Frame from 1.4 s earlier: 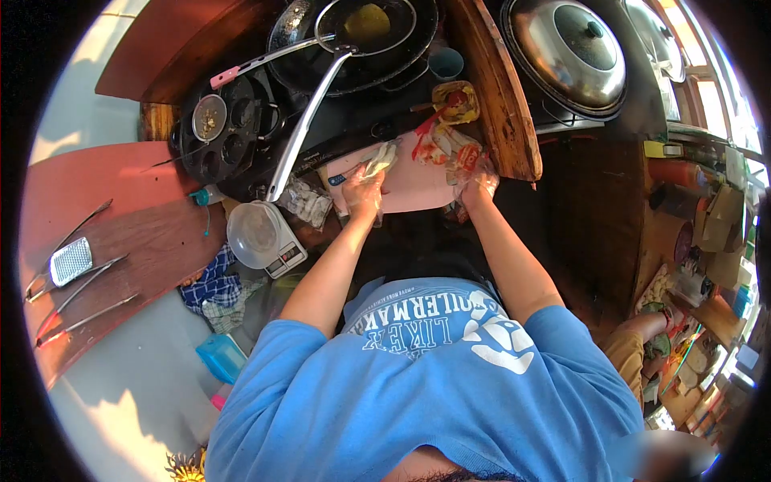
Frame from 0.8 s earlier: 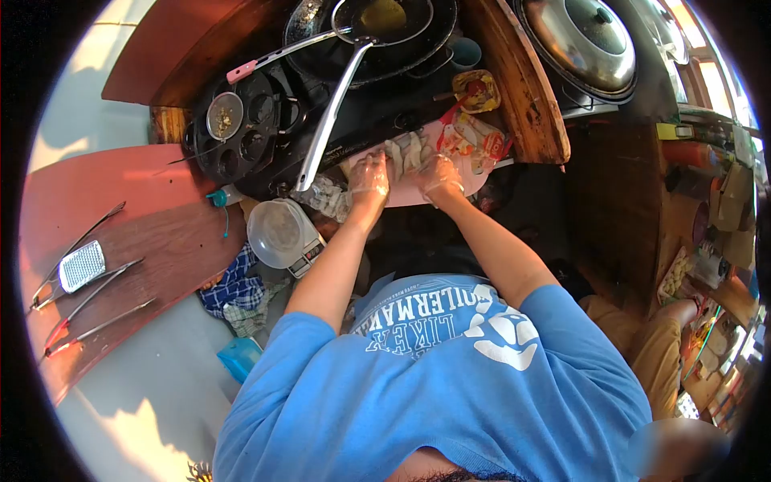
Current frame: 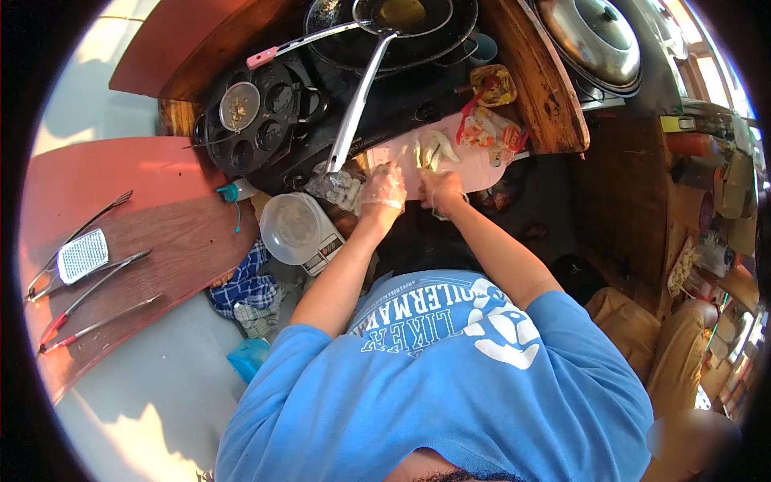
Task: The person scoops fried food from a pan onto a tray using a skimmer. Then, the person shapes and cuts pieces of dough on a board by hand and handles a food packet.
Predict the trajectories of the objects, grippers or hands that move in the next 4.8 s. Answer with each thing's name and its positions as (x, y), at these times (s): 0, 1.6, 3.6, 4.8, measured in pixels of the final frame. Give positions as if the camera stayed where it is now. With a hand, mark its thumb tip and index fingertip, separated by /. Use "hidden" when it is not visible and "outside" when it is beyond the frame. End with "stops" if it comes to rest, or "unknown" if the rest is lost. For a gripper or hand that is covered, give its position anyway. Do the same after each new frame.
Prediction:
left hand: (399, 174)/(396, 160) (408, 172)/(409, 147) (400, 184)/(396, 160) (403, 182)/(405, 158)
right hand: (416, 169)/(423, 180) (423, 163)/(420, 164) (592, 120)/(589, 118) (470, 199)/(474, 210)

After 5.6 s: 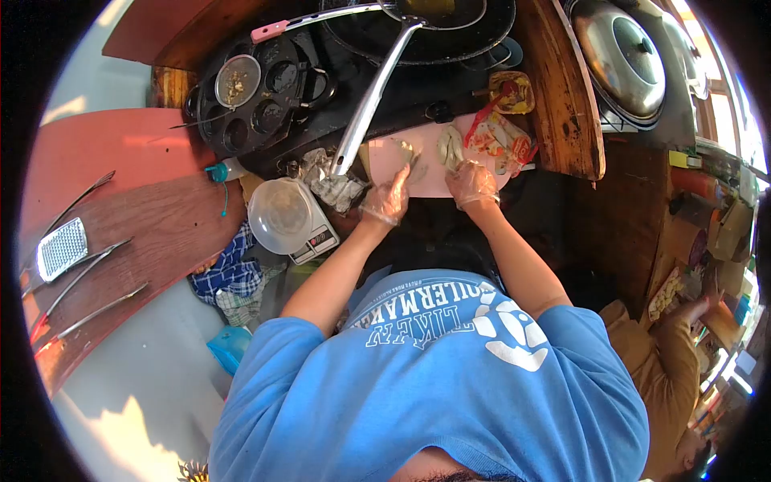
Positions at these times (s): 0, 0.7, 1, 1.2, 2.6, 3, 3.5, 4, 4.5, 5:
small knife with blue handle: (411, 165) (419, 178) (412, 174) (419, 176) (426, 177) (432, 163) (448, 175) (455, 172) (445, 168) (462, 164)
bunch of pale dough strips: (443, 149) (433, 149) (430, 149) stops
left hand: (404, 186)/(407, 168) (416, 197)/(415, 173) (409, 194)/(405, 170) (412, 187)/(413, 161) (420, 201)/(419, 185) (422, 183)/(424, 168) (434, 193)/(440, 173) (443, 189)/(444, 174) (435, 190)/(433, 179) (448, 181)/(451, 157)
right hand: (452, 171)/(464, 172) (439, 195)/(443, 191) (429, 184)/(434, 180) (428, 184)/(433, 178) (437, 153)/(450, 155) (447, 184)/(454, 180) (452, 179)/(453, 182) (455, 177)/(457, 183) (462, 154)/(470, 140) (463, 169)/(460, 169)

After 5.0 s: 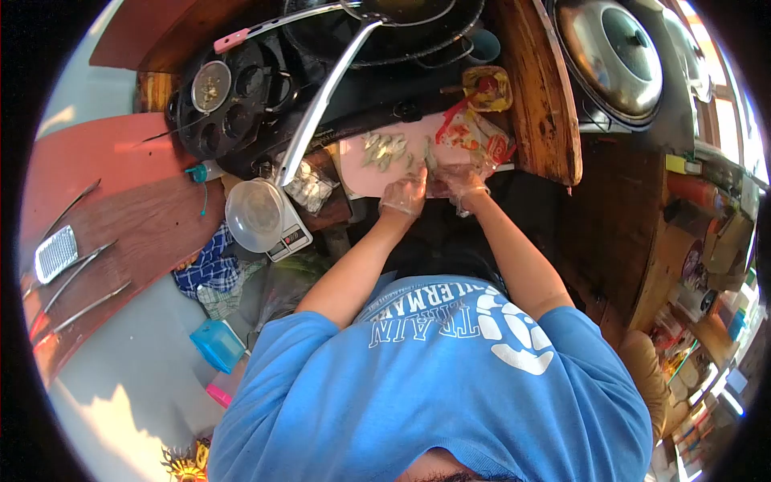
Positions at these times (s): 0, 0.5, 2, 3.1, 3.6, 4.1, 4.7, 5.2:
small knife with blue handle: (425, 165) (429, 164) hidden (364, 162) stops
bunch of pale dough strips: (399, 152) (397, 152) (410, 152) hidden outside outside stops
left hand: (417, 182)/(421, 157) (424, 184)/(427, 163) (385, 157)/(381, 140) (451, 119)/(447, 102) outside (346, 196)/(346, 181) (428, 163)/(444, 119) (436, 152)/(439, 143)
right hand: (434, 169)/(433, 168) (439, 168)/(439, 171) (435, 171)/(442, 158) (461, 107)/(440, 98) outside unknown

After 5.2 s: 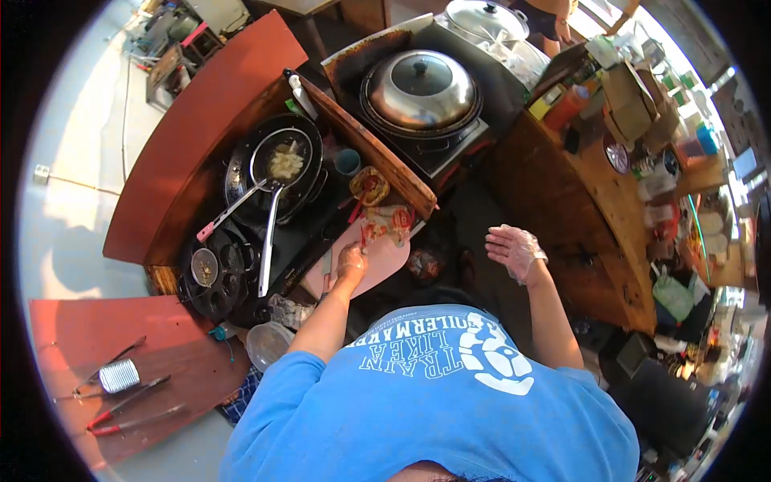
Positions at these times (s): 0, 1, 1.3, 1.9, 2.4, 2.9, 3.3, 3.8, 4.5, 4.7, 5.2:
red and clear plastic food packet: (388, 224) (388, 224) (388, 224) (388, 224) (388, 224) (388, 224) (388, 224) (388, 224) (386, 220) (382, 233) (376, 243)
left hand: (365, 247)/(364, 241) (278, 180)/(271, 176) (317, 123)/(301, 124) (624, 230)/(619, 225) (619, 234)/(617, 233) (621, 238)/(619, 233) (616, 238)/(617, 234) (553, 253)/(545, 253) (379, 233)/(380, 231) (374, 238)/(376, 236) (347, 255)/(345, 245)
right hand: (505, 222)/(494, 226) (537, 223)/(538, 228) (595, 265)/(595, 271) (636, 256)/(635, 257) (630, 257)/(630, 257) (629, 256)/(630, 258) (630, 256)/(631, 257) (617, 240)/(619, 243) (412, 253)/(417, 263) (403, 225)/(390, 246) (383, 231)/(376, 238)

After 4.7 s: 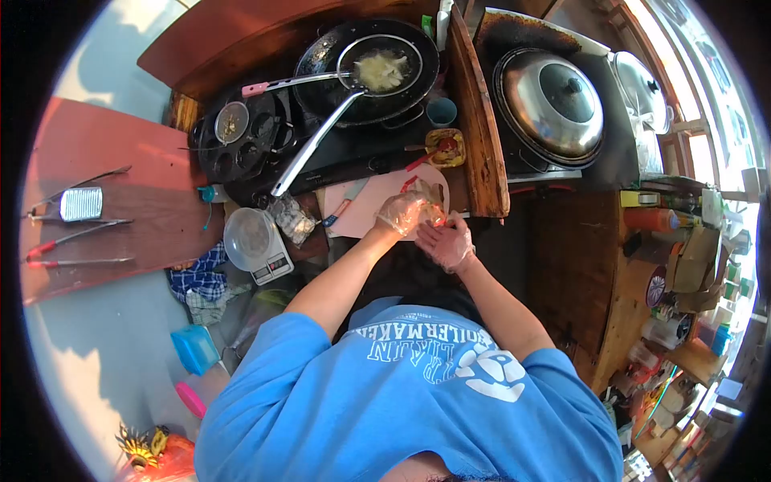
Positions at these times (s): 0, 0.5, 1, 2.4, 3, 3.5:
red and clear plastic food packet: (428, 201) (415, 204) (417, 208) (405, 220) (411, 215) (434, 191)
left hand: (418, 202)/(421, 200) (391, 216)/(394, 203) (411, 207)/(411, 202) (400, 212)/(402, 205) (395, 203)/(393, 196) (378, 189)/(373, 207)
right hand: (452, 208)/(425, 217) (429, 200)/(419, 202) (426, 205)/(417, 200) (409, 205)/(409, 204) (418, 201)/(419, 200) (435, 195)/(448, 183)

